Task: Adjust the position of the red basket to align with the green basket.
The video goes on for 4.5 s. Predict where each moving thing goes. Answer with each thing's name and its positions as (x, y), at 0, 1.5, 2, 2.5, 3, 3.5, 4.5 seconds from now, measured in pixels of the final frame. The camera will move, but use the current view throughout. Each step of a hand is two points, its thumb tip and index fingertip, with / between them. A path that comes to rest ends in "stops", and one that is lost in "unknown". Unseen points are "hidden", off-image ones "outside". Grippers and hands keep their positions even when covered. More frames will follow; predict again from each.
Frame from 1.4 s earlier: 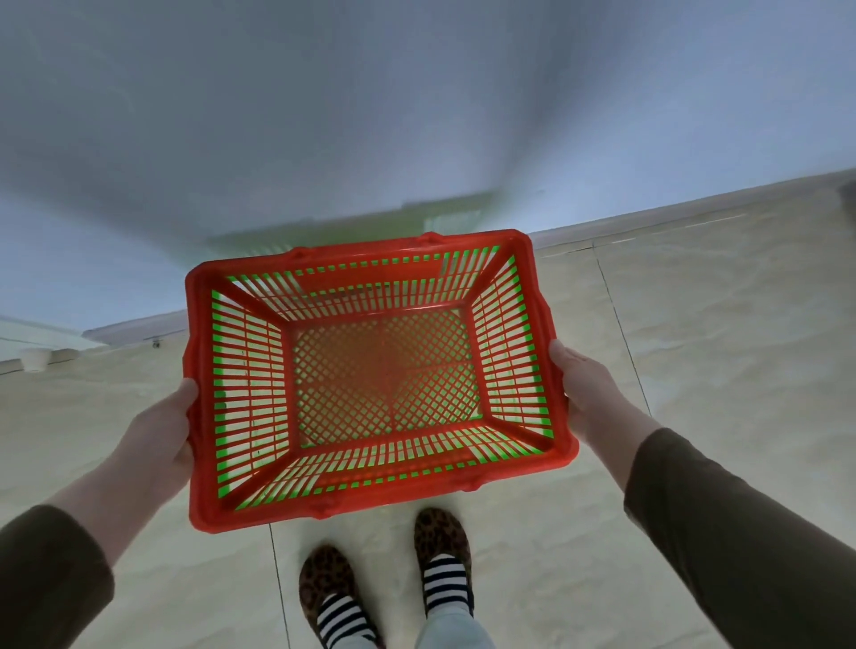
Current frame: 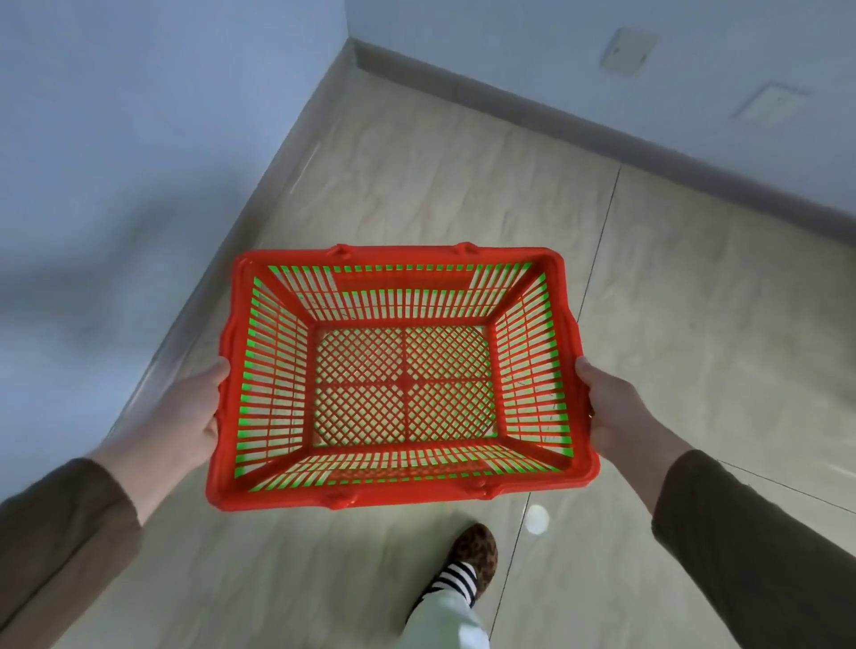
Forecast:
nested red and green plastic baskets: (404, 379) (538, 189) (535, 127) (454, 81) (397, 72) (354, 94) (329, 109)
left hand: (233, 361)/(253, 370) (390, 161)/(406, 173) (383, 120)/(401, 140) (316, 118)/(334, 134) (298, 148)/(315, 151) (280, 191)/(297, 202) (261, 185)/(271, 209)
right hand: (579, 359)/(559, 372) (686, 187)/(671, 201) (671, 100)/(658, 113) (568, 18)/(561, 37) outside/(466, 8) outside/(397, 15) (356, 12)/(362, 38)

